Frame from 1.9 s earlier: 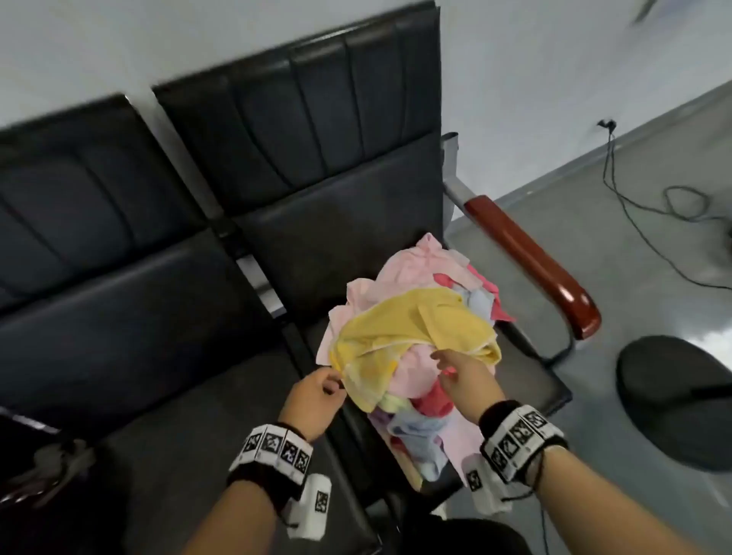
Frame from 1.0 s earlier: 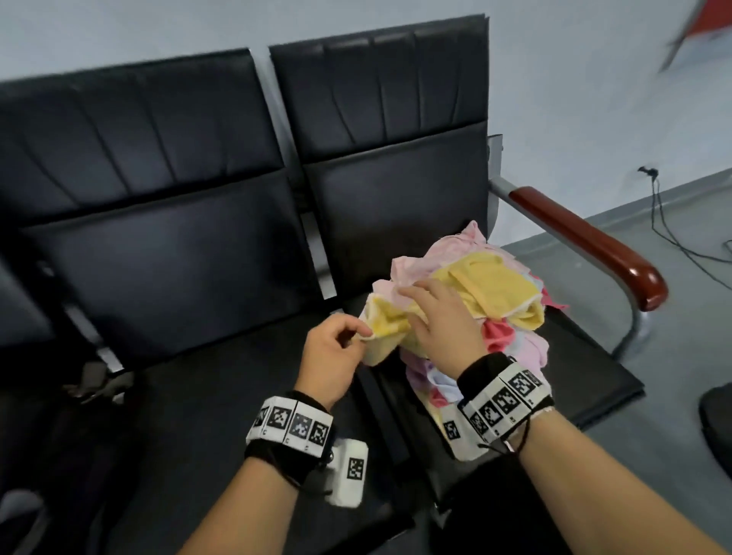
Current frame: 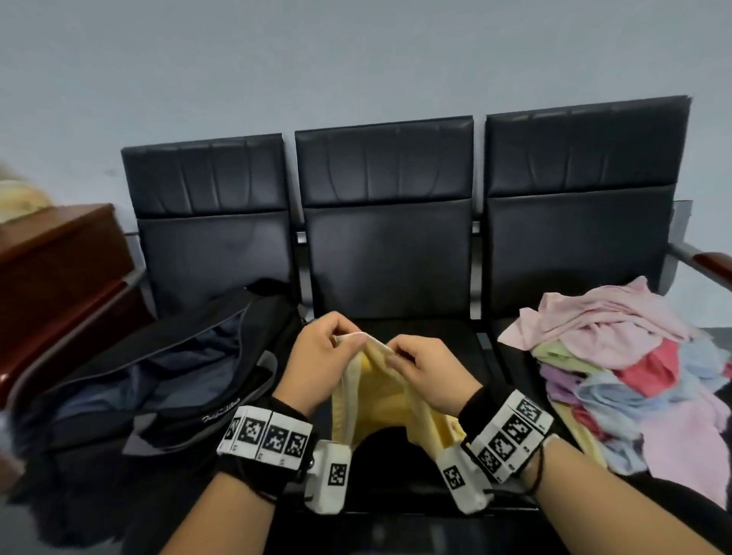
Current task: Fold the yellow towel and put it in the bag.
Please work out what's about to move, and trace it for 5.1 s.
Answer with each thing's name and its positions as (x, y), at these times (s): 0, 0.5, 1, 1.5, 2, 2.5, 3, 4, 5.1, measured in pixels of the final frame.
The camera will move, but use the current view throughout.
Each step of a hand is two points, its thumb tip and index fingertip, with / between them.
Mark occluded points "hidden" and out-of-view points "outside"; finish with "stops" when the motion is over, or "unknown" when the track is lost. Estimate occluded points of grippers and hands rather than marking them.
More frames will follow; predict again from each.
yellow towel with white edge: (383, 395) (337, 371) (379, 391) (391, 416) (359, 385) (357, 400) (353, 389) (377, 423) (343, 411)
left hand: (362, 335)/(357, 341) (224, 309)/(225, 314) (331, 340)/(348, 337) (362, 337)/(363, 344) (288, 311)/(293, 315) (278, 313)/(284, 320) (253, 314)/(259, 318) (372, 367)/(377, 356) (288, 335)/(304, 326)
right hand: (386, 358)/(384, 365) (430, 351)/(429, 350) (392, 344)/(389, 351) (425, 381)/(425, 389) (445, 400)/(426, 396) (419, 428)/(436, 424) (435, 396)/(433, 391) (373, 370)/(378, 375) (429, 431)/(438, 428)

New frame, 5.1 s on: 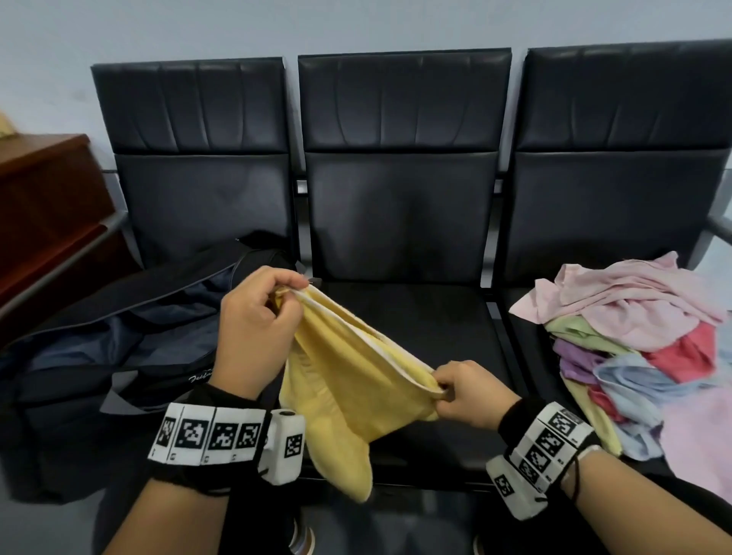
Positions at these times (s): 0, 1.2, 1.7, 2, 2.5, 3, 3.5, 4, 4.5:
yellow towel with white edge: (345, 383) (367, 366) (397, 312) (393, 230) (397, 409) (397, 395) (393, 395) (412, 394) (365, 391)
left hand: (285, 296)/(305, 286) (190, 234)/(206, 220) (275, 219)/(285, 211) (259, 208)/(276, 199) (284, 405)/(299, 403) (309, 356)/(317, 351) (309, 379)/(314, 364) (331, 394)/(336, 387) (333, 375)/(338, 380)
right hand: (440, 408)/(449, 406) (538, 254)/(530, 254) (507, 198)/(504, 202) (523, 202)/(517, 199) (487, 393)/(489, 400) (472, 349)/(469, 351) (467, 366)/(478, 359) (481, 378)/(479, 376) (357, 371)/(360, 354)

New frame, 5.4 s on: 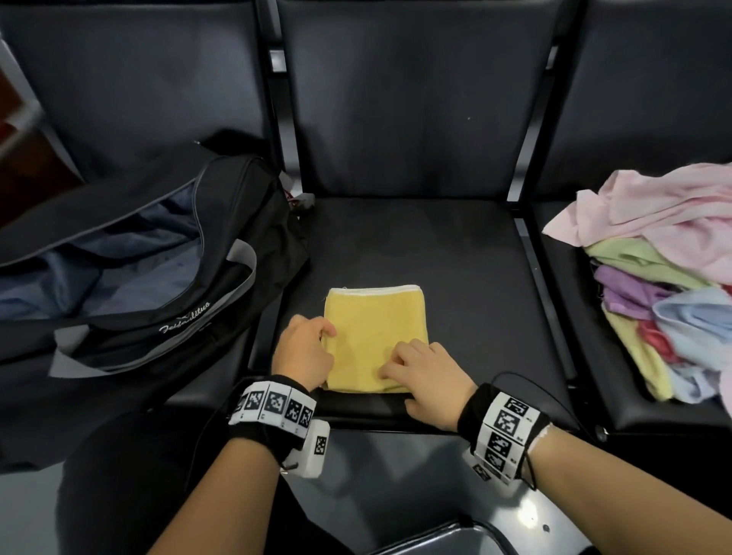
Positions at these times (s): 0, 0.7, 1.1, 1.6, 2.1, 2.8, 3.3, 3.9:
yellow towel with white edge: (374, 338) (375, 324) (382, 328) (386, 336) (386, 347) (250, 297) (176, 248) (210, 238)
black duffel bag: (137, 286) (137, 286) (137, 286) (137, 286) (137, 286) (137, 286) (137, 286) (111, 299)
left hand: (319, 355)/(338, 336) (349, 351)/(360, 335) (349, 343)/(344, 335) (348, 327)/(339, 338) (348, 344)/(345, 314) (263, 283)/(250, 261) (151, 238)/(169, 256) (200, 240)/(184, 226)
right hand: (410, 396)/(383, 375) (409, 375)/(387, 345) (417, 327)/(418, 316) (418, 315)/(428, 295) (409, 329)/(425, 326) (272, 242)/(256, 203) (229, 202)/(202, 177) (265, 204)/(247, 191)

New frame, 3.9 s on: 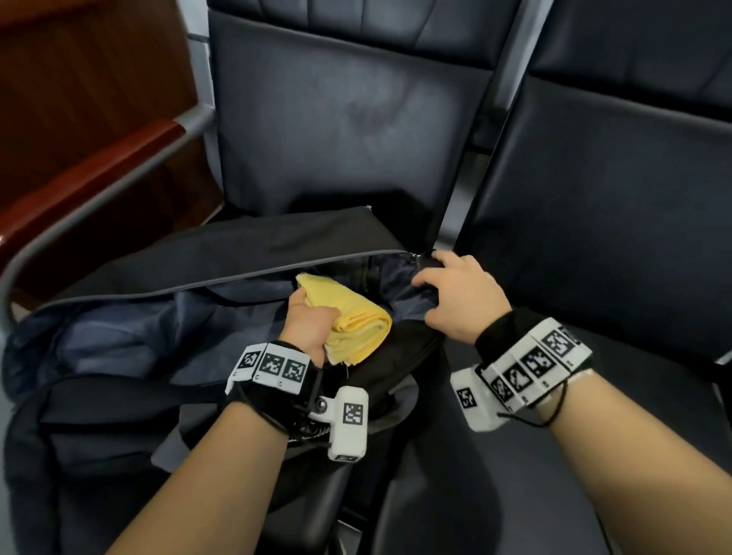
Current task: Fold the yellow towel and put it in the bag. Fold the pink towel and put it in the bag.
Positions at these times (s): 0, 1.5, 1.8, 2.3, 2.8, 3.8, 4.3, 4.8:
yellow towel with white edge: (347, 318) hidden (380, 293) stops
light pink towel: outside outside outside outside outside outside outside (697, 531)
black duffel bag: (217, 343) outside stops
left hand: (334, 315)/(319, 290) (420, 294)/(433, 278) (668, 417)/(701, 411) outside outside outside outside outside
right hand: (434, 311)/(412, 283) (557, 351)/(554, 295) outside outside outside outside outside outside

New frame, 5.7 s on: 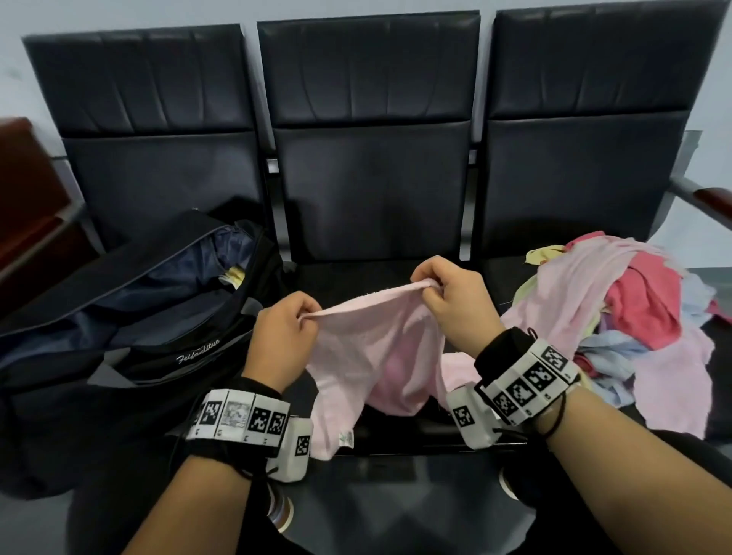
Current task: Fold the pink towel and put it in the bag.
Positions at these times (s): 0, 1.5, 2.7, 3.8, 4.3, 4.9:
light pink towel: (377, 355) (385, 360) (372, 369) (359, 364) (323, 341) (315, 311)
left hand: (301, 323)/(319, 320) (365, 315)/(358, 322) (353, 318)/(360, 299) (337, 310)/(355, 303) (249, 265)/(268, 253) (184, 236)/(201, 220)
right hand: (433, 291)/(415, 286) (434, 338)/(428, 341) (396, 330)/(381, 331) (383, 356)/(389, 357) (426, 359)/(430, 360) (446, 281)/(448, 279)

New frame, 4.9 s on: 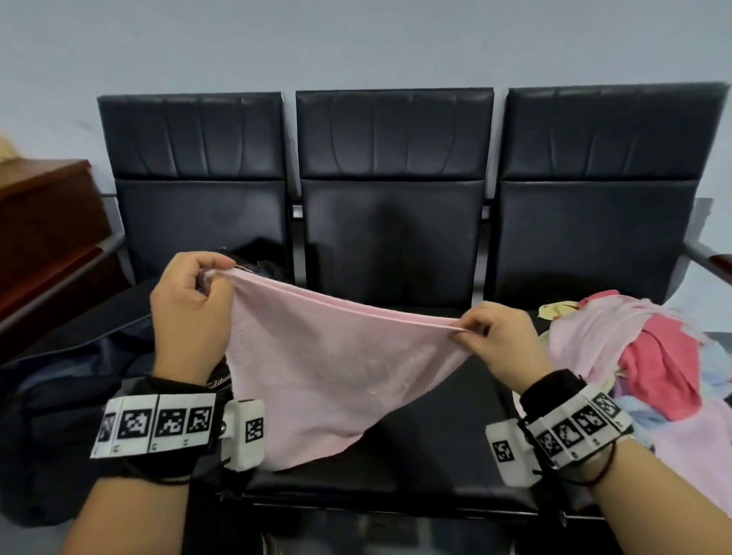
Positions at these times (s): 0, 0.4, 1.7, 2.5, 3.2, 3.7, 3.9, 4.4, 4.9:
light pink towel: (326, 360) (369, 357) (376, 368) (386, 420) (386, 425) (388, 427) (360, 425) stops
left hand: (214, 281)/(230, 267) (221, 287)/(239, 273) (263, 351)/(276, 349) (292, 376)/(304, 369) (292, 419)/(301, 416) (315, 412)/(325, 406) (318, 416)/(325, 410) (332, 434)/(343, 408) (320, 428)/(337, 411)
right hand: (454, 335)/(456, 334) (496, 287)/(497, 280) (487, 361)/(486, 364) (466, 370)/(465, 373) (464, 419)/(468, 423) (433, 395)/(429, 391) (357, 404)/(357, 387) (385, 436)/(376, 416) (395, 482)/(373, 465)

